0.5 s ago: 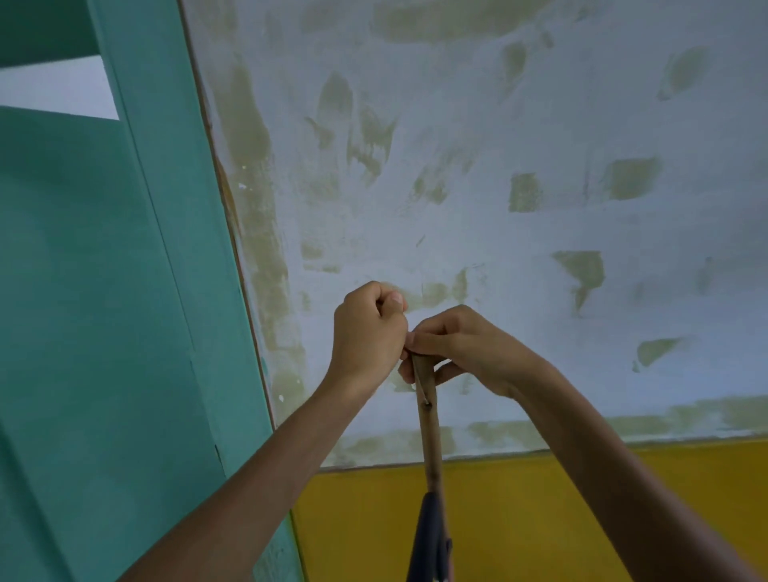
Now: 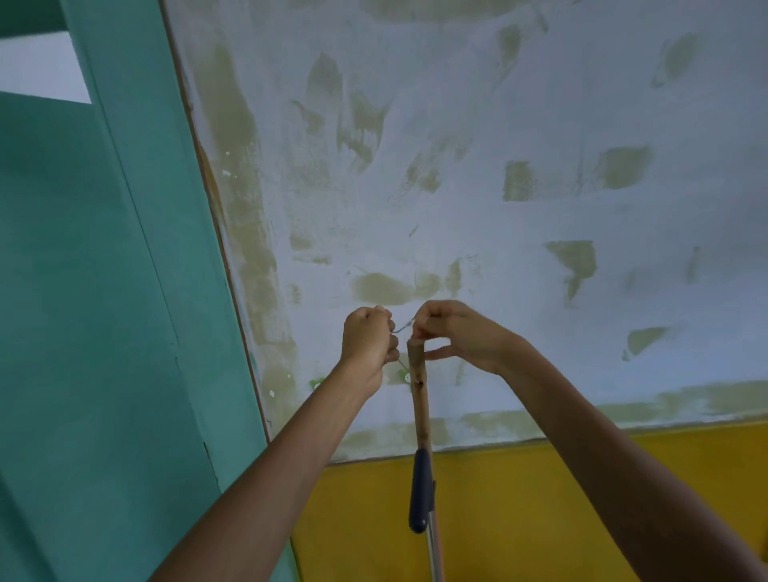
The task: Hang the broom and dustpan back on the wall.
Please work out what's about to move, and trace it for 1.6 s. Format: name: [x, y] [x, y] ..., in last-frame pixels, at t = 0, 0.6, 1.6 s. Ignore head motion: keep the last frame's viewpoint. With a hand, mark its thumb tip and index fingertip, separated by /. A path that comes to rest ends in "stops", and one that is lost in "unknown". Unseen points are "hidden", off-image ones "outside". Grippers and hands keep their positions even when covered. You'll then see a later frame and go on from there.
broom and dustpan set: [424, 462] [410, 496] [423, 479]
left hand: [380, 323]/[389, 323] [400, 383]/[403, 385] [407, 393]/[409, 400]
right hand: [419, 327]/[419, 334] [416, 385]/[415, 391] [418, 396]/[417, 409]

